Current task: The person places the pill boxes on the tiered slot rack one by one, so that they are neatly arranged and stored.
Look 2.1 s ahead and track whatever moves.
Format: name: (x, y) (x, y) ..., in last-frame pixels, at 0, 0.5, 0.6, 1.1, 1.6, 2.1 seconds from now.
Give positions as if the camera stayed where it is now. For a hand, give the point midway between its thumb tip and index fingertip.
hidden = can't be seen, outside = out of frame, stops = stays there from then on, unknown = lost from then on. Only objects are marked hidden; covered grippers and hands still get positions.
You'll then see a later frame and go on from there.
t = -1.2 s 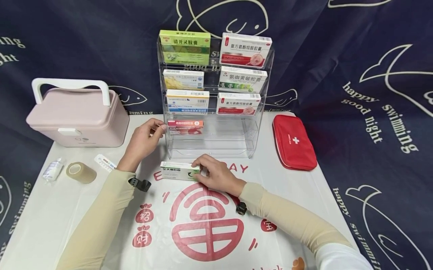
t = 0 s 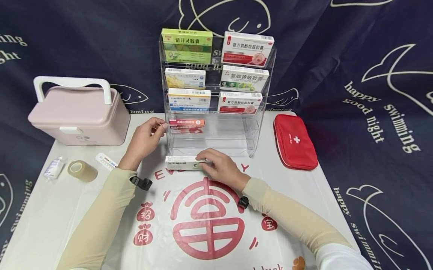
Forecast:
white and green pill box: (185, 164) (211, 140) (218, 134) (236, 120) (235, 123) hidden
right hand: (202, 163) (230, 139) (237, 134) (254, 119) (254, 120) unknown

